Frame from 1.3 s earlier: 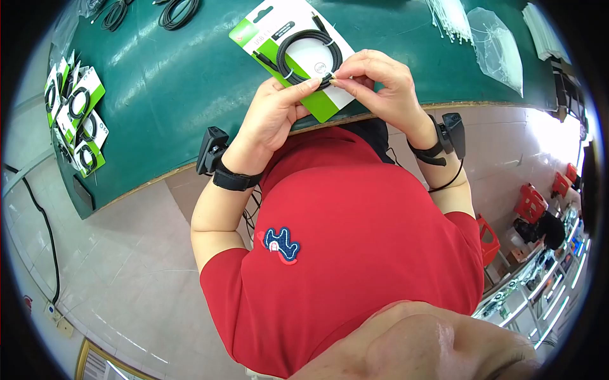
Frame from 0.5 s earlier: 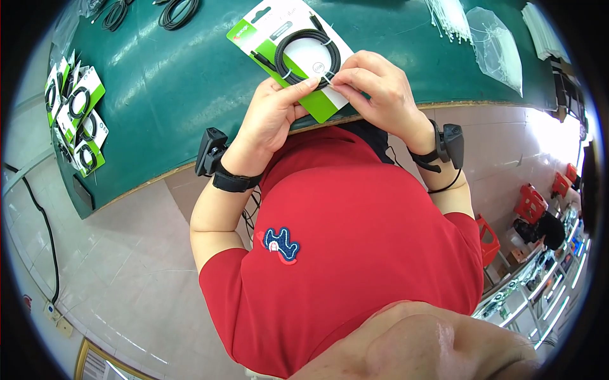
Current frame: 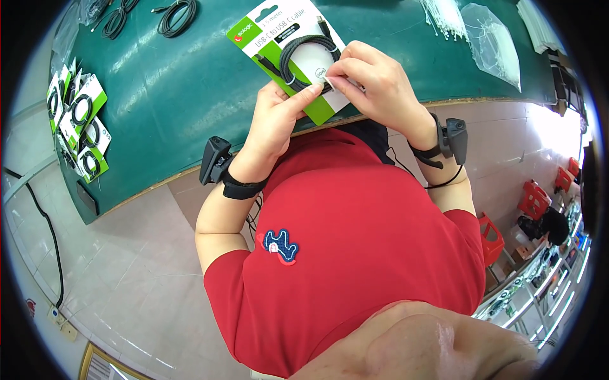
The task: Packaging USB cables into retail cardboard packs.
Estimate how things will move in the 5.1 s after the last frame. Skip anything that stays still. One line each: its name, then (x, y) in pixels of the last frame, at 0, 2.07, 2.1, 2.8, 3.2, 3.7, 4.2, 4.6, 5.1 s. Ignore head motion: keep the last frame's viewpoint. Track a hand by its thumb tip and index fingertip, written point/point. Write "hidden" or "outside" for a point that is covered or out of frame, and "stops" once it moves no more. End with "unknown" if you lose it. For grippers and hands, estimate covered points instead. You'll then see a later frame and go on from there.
green and white card with cable attached: (295, 59) (297, 59) (297, 61) (288, 62) (289, 65) (264, 68) (210, 91) (66, 113) (95, 74)
left hand: (317, 85)/(318, 75) (286, 82)/(304, 68) (286, 83)/(304, 69) (291, 89)/(298, 73) (292, 87)/(298, 72) (256, 88)/(256, 77) (196, 113)/(198, 103) (64, 125)/(67, 121) (103, 50)/(95, 46)
right hand: (338, 75)/(336, 71) (339, 88)/(334, 68) (339, 88)/(333, 69) (345, 109)/(338, 100) (305, 69)/(304, 34) (281, 68)/(285, 39) (227, 72)/(223, 53) (305, 53)/(302, 43) (350, 55)/(346, 48)

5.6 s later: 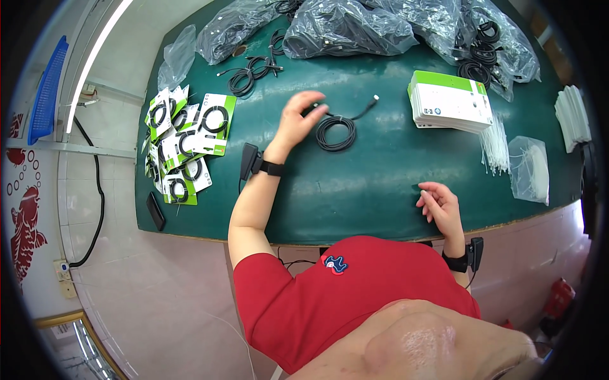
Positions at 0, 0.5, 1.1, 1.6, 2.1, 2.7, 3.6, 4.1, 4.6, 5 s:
coiled black USB cable: (336, 133) (336, 133) (336, 133) (348, 152) (413, 155) (382, 177) (388, 174) (383, 180) (382, 188) (370, 181)
pair of coiled black USB cables: (250, 75) (266, 73) (316, 103) stops
left hand: (322, 109)/(318, 97) (292, 80)/(278, 68) (353, 159)/(351, 146) (361, 175)/(361, 167) (379, 194)/(395, 188) (365, 176)/(386, 160) (366, 175)/(382, 161) (376, 180)/(382, 161) (391, 185)/(393, 170) (367, 169)/(374, 163)
right hand: (424, 194)/(420, 186) (426, 198)/(421, 190) (422, 199)/(417, 191) (424, 197)/(420, 187) (430, 170)/(418, 172) (424, 181)/(401, 204) (442, 173)/(412, 193) (433, 173)/(408, 195) (407, 180)/(403, 200) (406, 180)/(397, 182)

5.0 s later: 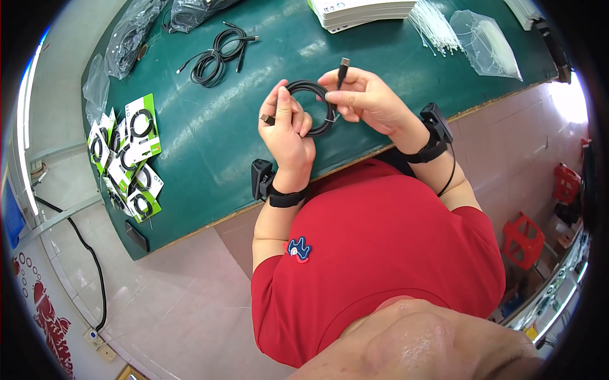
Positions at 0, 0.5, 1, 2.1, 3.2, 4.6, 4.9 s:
coiled black USB cable: (308, 107) (310, 109) (328, 107) (324, 96) (335, 104) (328, 109) (334, 105)
left hand: (282, 91)/(288, 82) (279, 87)/(288, 82) (306, 85)/(308, 77) (280, 78)/(305, 71) (303, 83)/(311, 94) (298, 84)/(309, 86) (306, 81)/(316, 81)
right hand: (330, 84)/(322, 91) (341, 77)/(329, 86) (335, 76)/(336, 96) (339, 71)/(323, 62) (352, 56)/(326, 74) (337, 69)/(330, 100) (345, 70)/(348, 102)

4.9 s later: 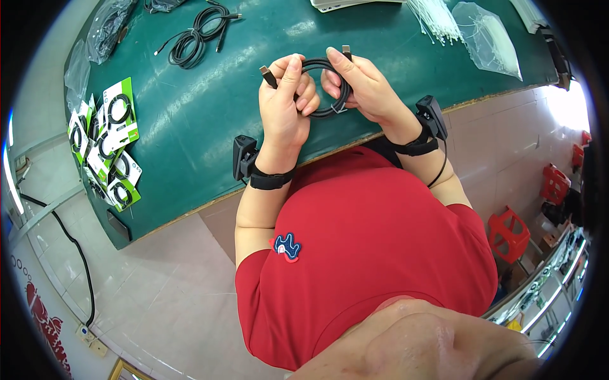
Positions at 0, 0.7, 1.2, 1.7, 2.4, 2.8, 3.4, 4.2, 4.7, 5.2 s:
coiled black USB cable: (320, 88) (359, 93) (354, 84) (355, 89) (358, 99) (402, 89) (448, 67) (342, 80) (330, 104) (329, 105)
green and white cardboard card: hidden outside outside outside outside outside outside (331, 105) (333, 110) (332, 110)
left hand: (290, 62)/(301, 61) (348, 64)/(350, 63) (330, 54)/(338, 55) (335, 62)/(340, 64) (353, 71)/(351, 71) (407, 52)/(404, 48) outside (332, 130)/(342, 122) (341, 136)/(344, 130) (341, 135)/(339, 129)
right hand: (334, 51)/(336, 86) (374, 59)/(373, 93) (393, 64)/(383, 72) (389, 55)/(380, 70) (369, 85)/(364, 88) (423, 80)/(416, 87) (468, 71)/(459, 76) (349, 87)/(350, 89) (339, 114)/(343, 110) (357, 120)/(354, 112)

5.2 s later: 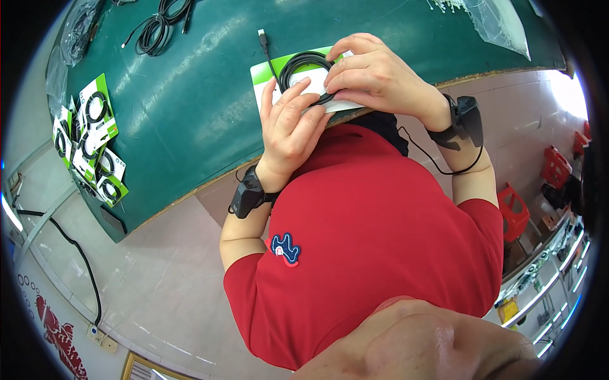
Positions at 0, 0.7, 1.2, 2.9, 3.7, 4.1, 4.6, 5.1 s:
coiled black USB cable: (308, 79) (309, 78) (305, 76) (301, 68) hidden hidden hidden hidden
green and white cardboard card: (312, 85) (314, 83) (310, 77) (323, 68) (336, 86) (336, 89) (341, 104) (343, 113)
white zip tie: hidden hidden hidden hidden outside outside (333, 38) (323, 56)
left hand: (324, 112)/(321, 106) (321, 111)/(315, 106) (305, 110)/(308, 105) (278, 106)/(273, 92) (285, 104)/(285, 87) (287, 105)/(290, 87) (310, 105)/(310, 92) (316, 108)/(316, 95)
right hand: (341, 94)/(338, 86) (341, 109)/(329, 98) (335, 100)/(328, 91) outside outside unknown

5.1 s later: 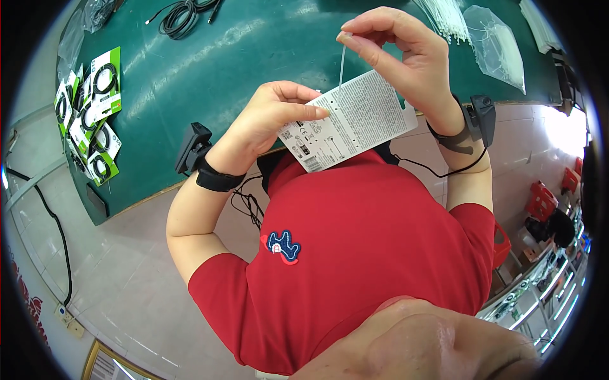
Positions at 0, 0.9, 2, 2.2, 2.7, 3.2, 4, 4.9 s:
green and white cardboard card: (347, 122) (343, 131) stops
white zip tie: (343, 65) (328, 103) (327, 107) (328, 107) (333, 89) (336, 120) (339, 123) (336, 116)
left hand: (323, 113)/(324, 102) (326, 119)/(327, 109) (333, 119)/(328, 110) (336, 119)/(328, 113) (314, 156)/(318, 151) (318, 156)/(325, 148) (318, 151)/(324, 145) (322, 143)/(328, 138)
right hand: (353, 44)/(351, 31) (347, 111)/(342, 105) (357, 117)/(344, 112) (357, 118)/(343, 113) (380, 89)/(373, 83) (342, 123)/(345, 116) (345, 129)/(347, 118) (344, 107)/(340, 102)

